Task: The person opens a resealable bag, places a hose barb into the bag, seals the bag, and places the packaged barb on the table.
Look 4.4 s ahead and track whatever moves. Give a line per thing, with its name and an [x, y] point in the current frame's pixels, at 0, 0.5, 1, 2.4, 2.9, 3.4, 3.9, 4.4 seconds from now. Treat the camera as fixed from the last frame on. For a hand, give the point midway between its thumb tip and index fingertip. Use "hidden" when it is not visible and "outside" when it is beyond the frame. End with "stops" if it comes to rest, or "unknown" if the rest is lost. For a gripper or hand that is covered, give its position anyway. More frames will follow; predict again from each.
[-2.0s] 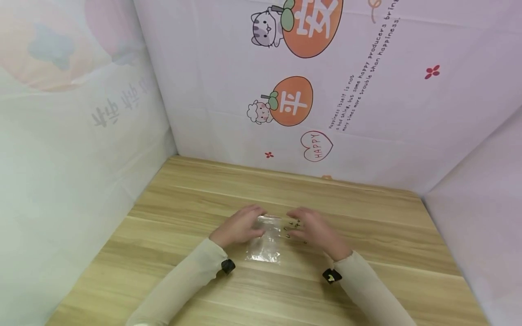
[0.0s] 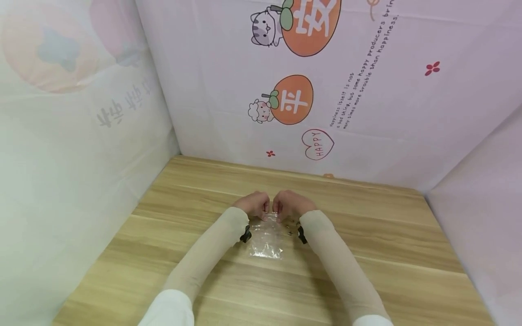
clear resealable plastic bag: [268, 235] [270, 235] [272, 229] [276, 227] [273, 235] [270, 238] [268, 239] [266, 235]
left hand: [271, 217] [273, 216] [267, 209] [276, 219] [280, 217] [281, 217] [281, 221] [280, 224]
right hand: [283, 218] [281, 216] [287, 211] [292, 212] [288, 217] [285, 221] [282, 227] [279, 226]

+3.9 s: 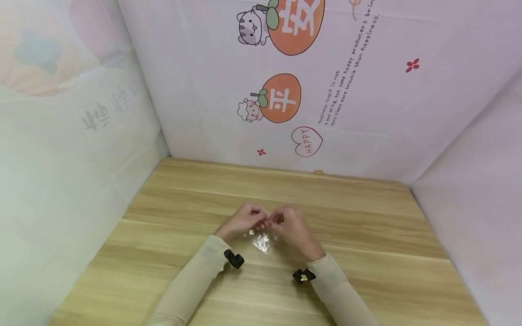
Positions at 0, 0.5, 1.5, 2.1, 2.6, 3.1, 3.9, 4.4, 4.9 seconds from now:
clear resealable plastic bag: [261, 236] [258, 232] [262, 231] [263, 229] [265, 228] [268, 226] stops
left hand: [273, 218] [272, 221] [276, 225] [275, 224] [274, 224] [275, 223] [261, 221] [262, 226] [281, 220]
right hand: [274, 224] [272, 223] [276, 224] [276, 223] [277, 222] [278, 222] [289, 222] [291, 228] [291, 223]

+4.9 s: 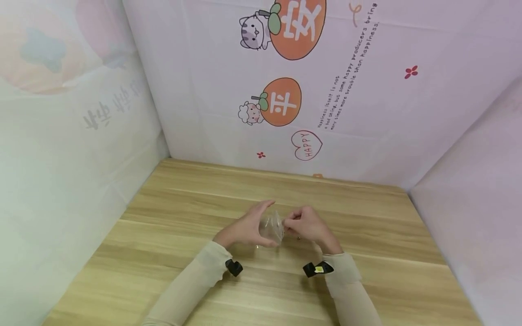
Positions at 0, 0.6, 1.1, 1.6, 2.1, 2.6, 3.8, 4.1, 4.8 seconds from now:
right hand: [290, 226] [289, 224] [290, 226] [292, 226] [298, 227] [302, 232] [302, 239] [303, 240] [310, 236]

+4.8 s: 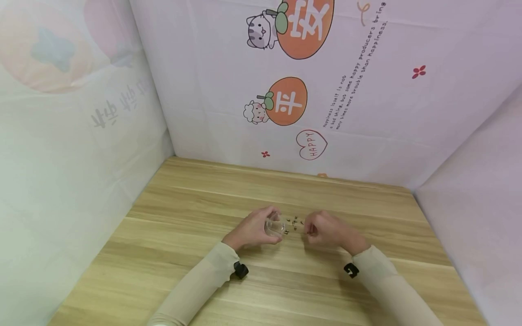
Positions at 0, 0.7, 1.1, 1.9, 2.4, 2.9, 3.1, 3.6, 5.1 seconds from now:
small brass hose barb: [308, 233] [298, 223] [290, 221] hidden hidden hidden hidden hidden hidden
right hand: [315, 235] [306, 225] [296, 223] [290, 219] [303, 217] [308, 219] stops

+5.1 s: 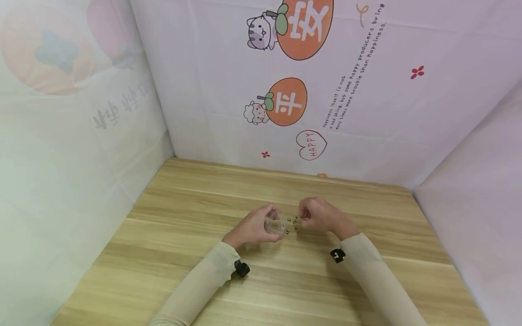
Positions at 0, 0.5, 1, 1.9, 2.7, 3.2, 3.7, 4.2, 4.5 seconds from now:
clear resealable plastic bag: [276, 225] [275, 224] [275, 224] [274, 235] [274, 237] [278, 231] [276, 227] stops
small brass hose barb: [300, 219] [290, 220] [282, 219] hidden hidden hidden hidden hidden hidden
right hand: [309, 220] [299, 220] [289, 222] [298, 218] [291, 235] [289, 228] [289, 225] [294, 224] [297, 223]

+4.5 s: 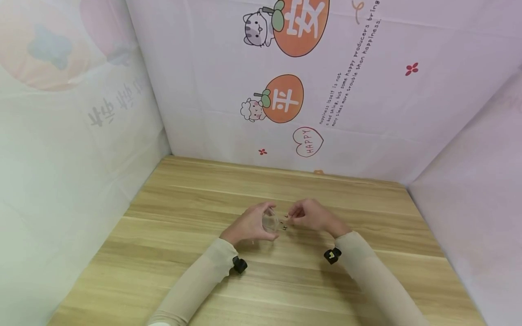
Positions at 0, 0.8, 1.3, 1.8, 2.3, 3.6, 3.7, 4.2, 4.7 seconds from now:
small brass hose barb: [283, 228] [282, 226] [281, 225] [282, 223] [284, 222] [271, 217] hidden hidden hidden
right hand: [294, 220] [286, 223] [285, 224] [286, 224] [291, 222] [277, 219] [276, 218] [292, 210] [299, 211]

